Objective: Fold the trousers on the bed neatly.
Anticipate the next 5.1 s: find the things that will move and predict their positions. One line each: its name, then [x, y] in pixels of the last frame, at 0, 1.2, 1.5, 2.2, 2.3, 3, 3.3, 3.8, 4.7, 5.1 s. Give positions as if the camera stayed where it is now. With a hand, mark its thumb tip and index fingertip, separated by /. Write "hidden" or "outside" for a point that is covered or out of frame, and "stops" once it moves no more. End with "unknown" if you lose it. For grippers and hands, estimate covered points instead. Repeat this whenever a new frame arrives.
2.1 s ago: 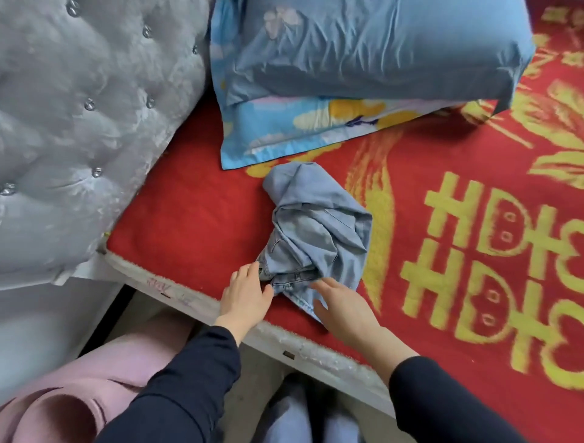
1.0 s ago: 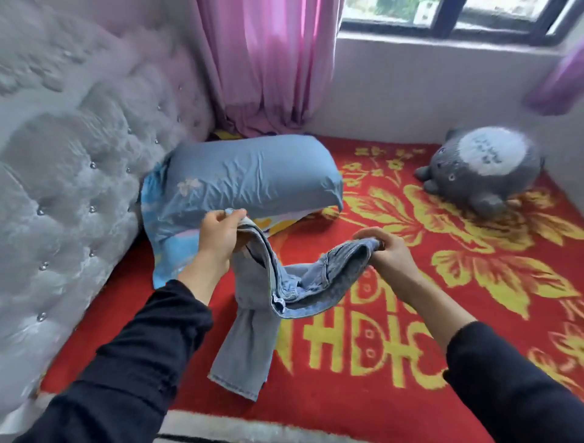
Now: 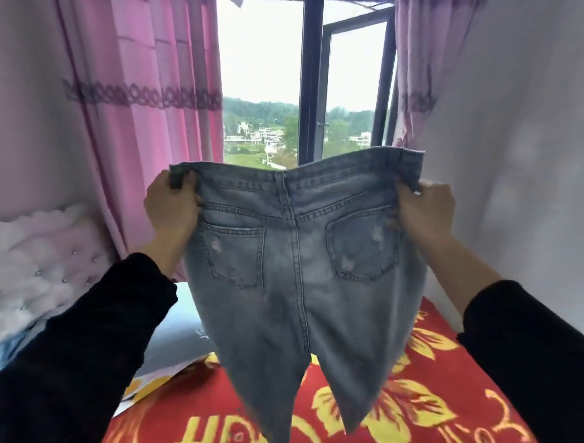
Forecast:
light blue ripped jeans: [301, 288] [299, 287] [307, 442] outside outside outside outside outside outside outside
left hand: [189, 171]/[191, 181] [224, 258]/[228, 253] [208, 422]/[215, 420] outside outside outside outside outside outside outside
right hand: [397, 175]/[393, 199] [373, 251]/[370, 249] [396, 403]/[383, 395] outside outside outside outside outside outside outside/[265, 442]

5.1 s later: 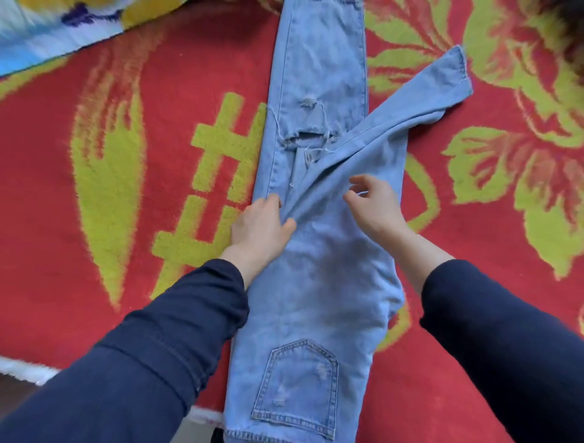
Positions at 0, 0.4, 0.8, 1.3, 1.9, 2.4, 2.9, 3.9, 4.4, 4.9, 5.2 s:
light blue ripped jeans: [328, 237] [337, 201] [344, 164] [318, 142] [312, 155] [307, 195] [312, 256] [332, 418] [324, 329] [321, 189] [317, 195]
left hand: [291, 216]/[278, 205] [317, 167]/[303, 163] [320, 154]/[305, 168] [276, 139]/[266, 152] [272, 134]/[266, 144] [272, 177]/[256, 204] [274, 324]/[265, 318] outside [270, 306]/[271, 295] [269, 75]/[269, 72] [292, 235]/[285, 198]
right hand: [348, 192]/[349, 179] [436, 108]/[438, 113] [437, 46]/[439, 60] [296, 33]/[287, 29] [275, 32]/[285, 34] [344, 185]/[359, 153] [334, 360]/[345, 323] outside [397, 324]/[376, 310] [364, 119]/[366, 114] [318, 218]/[322, 182]

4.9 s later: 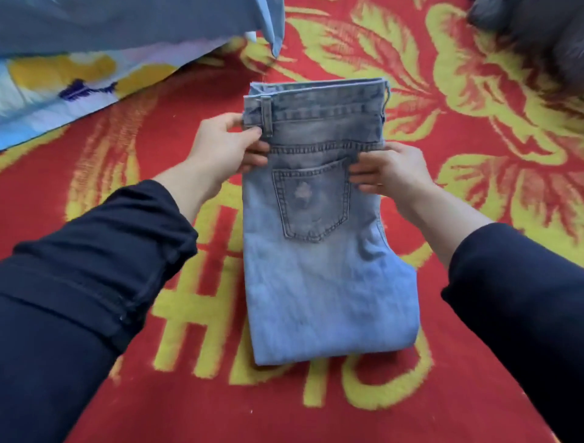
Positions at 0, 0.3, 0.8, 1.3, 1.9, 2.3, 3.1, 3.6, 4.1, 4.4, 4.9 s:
light blue ripped jeans: [324, 233] [319, 238] [319, 238] [346, 379] [328, 307] [324, 295] [335, 381] outside hidden hidden hidden
left hand: [261, 130]/[261, 127] [298, 280]/[286, 242] [291, 340]/[294, 311] outside [276, 269]/[274, 265] [279, 237]/[260, 235] [309, 344]/[290, 339] outside unknown
right hand: [357, 162]/[358, 157] [322, 259]/[321, 222] [384, 340]/[363, 307] outside [372, 260]/[372, 248] [349, 246]/[355, 240] [378, 354]/[352, 312] outside unknown

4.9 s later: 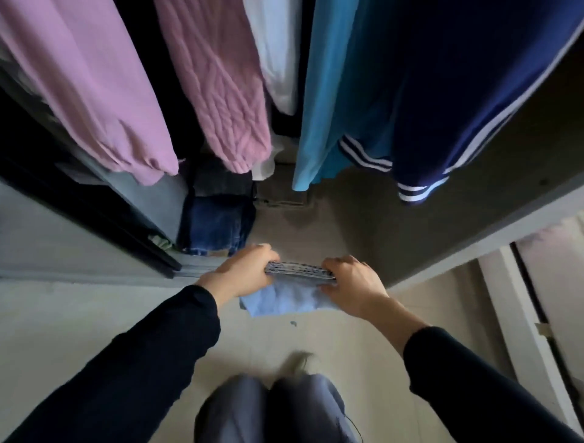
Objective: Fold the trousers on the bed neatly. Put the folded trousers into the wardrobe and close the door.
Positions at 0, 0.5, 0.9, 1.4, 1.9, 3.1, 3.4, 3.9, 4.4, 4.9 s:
light blue ripped jeans: [292, 290] [275, 224] [280, 237] [279, 232] [270, 230] hidden hidden hidden hidden hidden
left hand: [264, 273]/[276, 265] [258, 216]/[265, 213] [257, 268]/[265, 258] [263, 259]/[265, 246] [252, 248]/[253, 246] unknown
right hand: [319, 283]/[321, 270] [292, 219]/[294, 210] [296, 267]/[292, 258] [287, 256]/[289, 251] [273, 255]/[274, 240] unknown

